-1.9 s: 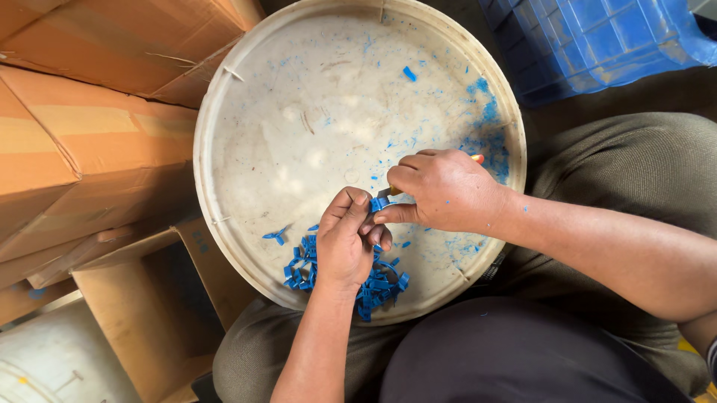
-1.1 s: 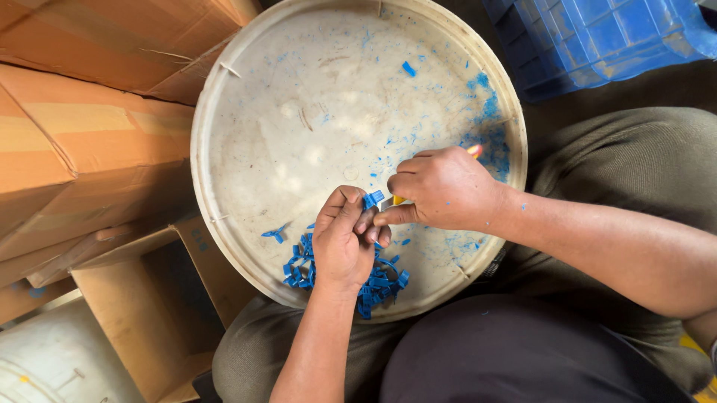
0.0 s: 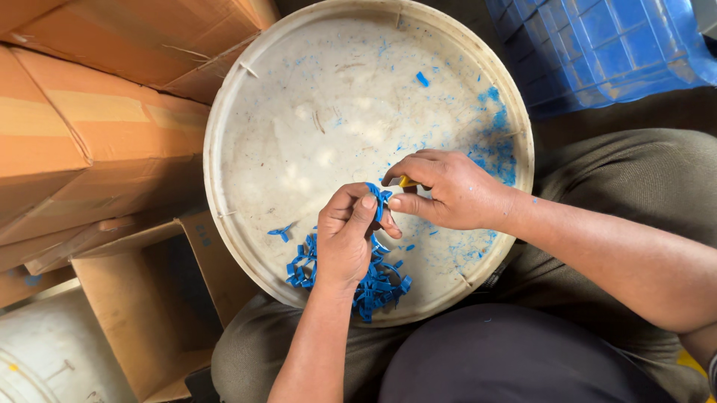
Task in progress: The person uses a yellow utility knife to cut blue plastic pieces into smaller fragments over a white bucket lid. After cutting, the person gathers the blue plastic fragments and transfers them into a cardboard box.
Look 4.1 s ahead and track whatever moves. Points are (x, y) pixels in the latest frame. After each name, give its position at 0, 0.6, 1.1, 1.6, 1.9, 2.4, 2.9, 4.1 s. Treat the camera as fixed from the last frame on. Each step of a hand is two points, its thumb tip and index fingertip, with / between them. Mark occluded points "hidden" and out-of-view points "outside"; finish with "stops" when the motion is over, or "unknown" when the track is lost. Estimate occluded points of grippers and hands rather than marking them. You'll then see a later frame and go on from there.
yellow utility knife: (406, 181) (363, 206) (362, 210) (372, 211) (371, 210) (383, 224) (378, 216) (386, 223)
small blue plastic clip: (379, 199) (344, 216) (341, 217) (351, 218) (350, 218) (359, 231) (357, 235) (369, 233)
left hand: (368, 197)/(379, 194) (333, 213)/(344, 208) (333, 215)/(343, 214) (343, 217)/(352, 215) (344, 216)/(352, 215) (349, 229)/(355, 213) (348, 232)/(354, 214) (362, 228)/(365, 212)
right hand: (389, 210)/(388, 178) (350, 235)/(366, 208) (345, 235)/(364, 207) (355, 236)/(373, 207) (354, 237)/(372, 206) (371, 249)/(385, 222) (366, 254)/(372, 216) (374, 256)/(391, 219)

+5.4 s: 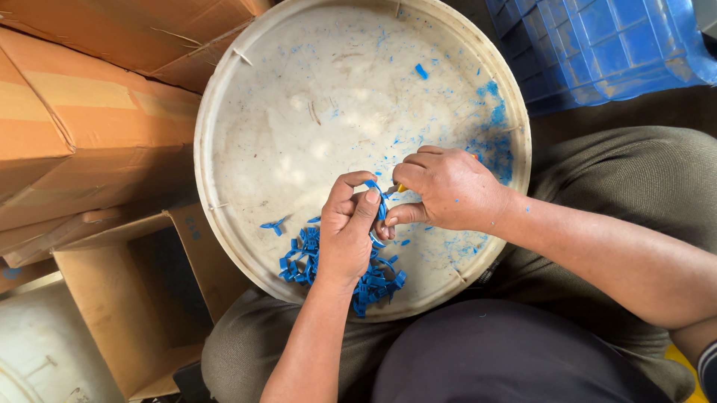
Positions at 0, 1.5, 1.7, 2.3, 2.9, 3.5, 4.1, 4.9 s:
yellow utility knife: (401, 188) (423, 182) (428, 181) (434, 186) (430, 175) (439, 166) (461, 176) (507, 181)
small blue plastic clip: (381, 201) (380, 202) (383, 203) (383, 202) (386, 197) (412, 189) (439, 194) (472, 200)
left hand: (374, 191)/(377, 179) (366, 194)/(378, 177) (370, 193)/(388, 173) (372, 190)/(390, 170) (372, 189)/(385, 177) (388, 186)/(401, 187) (417, 188)/(426, 191) (450, 194)/(460, 194)
right hand: (389, 229)/(404, 184) (398, 214)/(398, 200) (404, 215)/(402, 205) (400, 211)/(398, 192) (401, 207)/(393, 190) (420, 221)/(427, 168) (440, 222)/(467, 183) (485, 225)/(513, 183)

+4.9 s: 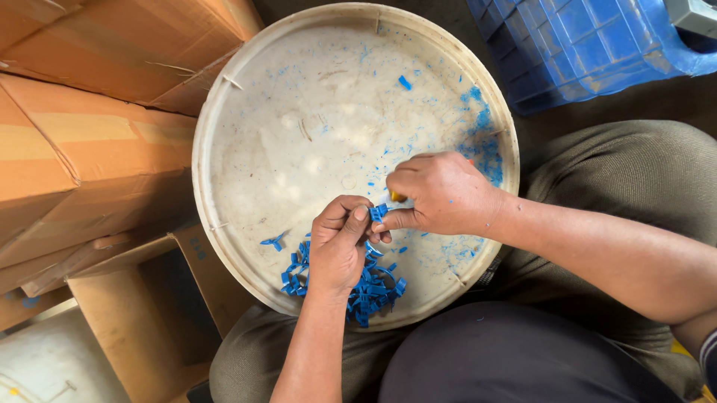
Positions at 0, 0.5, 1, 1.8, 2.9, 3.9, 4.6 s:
yellow utility knife: (397, 196) (402, 198) (397, 199) (386, 197) (361, 214) (344, 228) (346, 239)
small blue plastic clip: (379, 212) (383, 209) (376, 204) (354, 211) (340, 231) (323, 246) (325, 257)
left hand: (360, 208)/(371, 207) (365, 206)/(375, 205) (358, 201)/(368, 200) (342, 218)/(353, 203) (322, 219)/(336, 224) (304, 231)/(319, 240) (305, 244)/(319, 252)
right hand: (380, 231)/(404, 197) (387, 230)/(408, 195) (380, 225)/(406, 195) (367, 222)/(366, 209) (349, 242)/(372, 215) (333, 255)/(351, 228) (333, 265)/(353, 240)

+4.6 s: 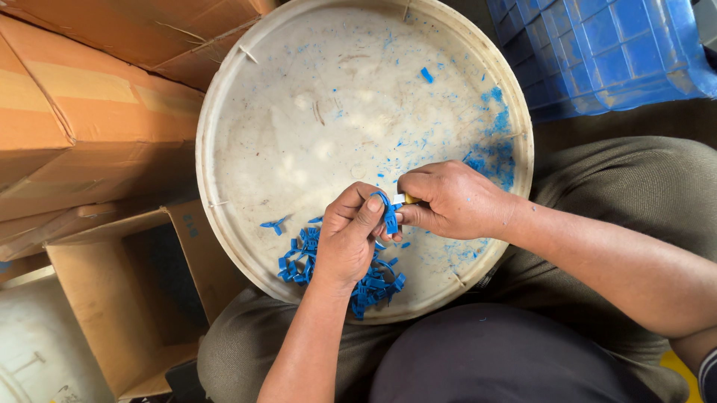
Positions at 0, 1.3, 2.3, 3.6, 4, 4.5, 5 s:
yellow utility knife: (409, 198) (399, 198) (426, 187) (453, 172) (428, 186) (454, 190) (492, 217)
small blue plastic clip: (389, 213) (380, 212) (409, 200) (423, 190) (397, 190) (412, 182) (432, 218)
left hand: (375, 197)/(384, 208) (368, 197)/(376, 208) (397, 188)/(404, 194) (409, 180)/(415, 184) (395, 197)/(395, 175) (416, 192)/(411, 163) (427, 235)/(432, 224)
right hand: (396, 221)/(414, 199) (390, 218)/(403, 195) (417, 205)/(429, 183) (433, 194)/(432, 187) (408, 201)/(411, 188) (432, 200)/(433, 181) (470, 245)/(461, 214)

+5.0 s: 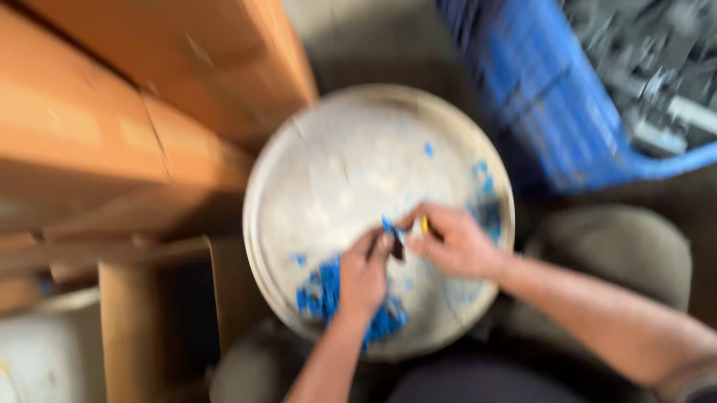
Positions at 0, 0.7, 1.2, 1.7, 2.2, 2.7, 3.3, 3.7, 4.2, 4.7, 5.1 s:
yellow utility knife: (426, 226) (407, 238) (401, 218) (395, 220) (396, 227) (404, 211) (400, 210) (395, 228) (397, 228) stops
small blue plastic clip: (391, 228) (387, 241) (379, 230) (378, 228) (378, 228) (375, 222) (375, 227) (384, 242) stops
left hand: (388, 242)/(394, 239) (380, 245)/(393, 242) (368, 233)/(377, 224) (365, 230)/(371, 223) (366, 228)/(371, 220) (366, 223)/(368, 210) (359, 219)/(366, 220) (371, 230)/(375, 233) stops
right hand: (411, 243)/(408, 224) (395, 279)/(407, 241) (397, 229)/(390, 216) (377, 244)/(400, 224) (379, 247)/(404, 229) (384, 230)/(384, 215) (384, 236)/(383, 216) (389, 251)/(401, 226) (389, 250)/(404, 229) (389, 250)/(405, 232) (394, 248)/(412, 233)

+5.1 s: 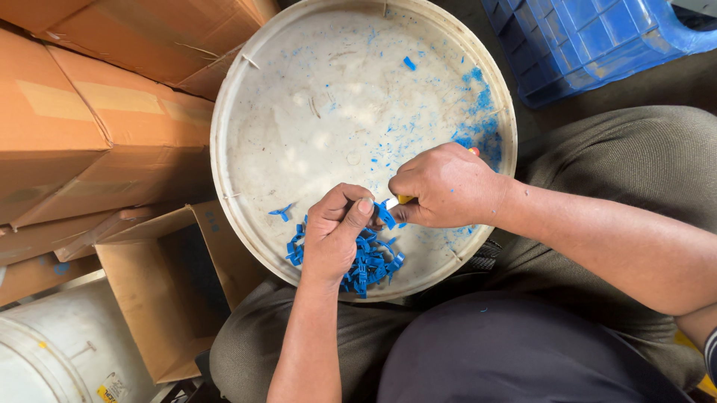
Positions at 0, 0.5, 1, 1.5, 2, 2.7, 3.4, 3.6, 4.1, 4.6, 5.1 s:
yellow utility knife: (403, 198) (407, 172) (408, 175) (409, 164) (409, 160) (409, 154) (393, 156) stops
small blue plastic clip: (384, 213) (382, 197) (381, 197) (378, 182) (380, 180) stops
left hand: (367, 202)/(372, 203) (361, 195)/(370, 191) (360, 195)/(367, 188) (361, 189)/(375, 181) (363, 184)/(383, 184) (365, 184)/(386, 182) (381, 189)/(377, 181) stops
right hand: (396, 219)/(416, 199) (388, 212)/(386, 195) (395, 195)/(384, 194) (389, 176)/(382, 176) (387, 181)/(388, 177) (387, 173)/(392, 175) (379, 209)/(388, 157) (380, 208)/(391, 154) (380, 207)/(397, 155) stops

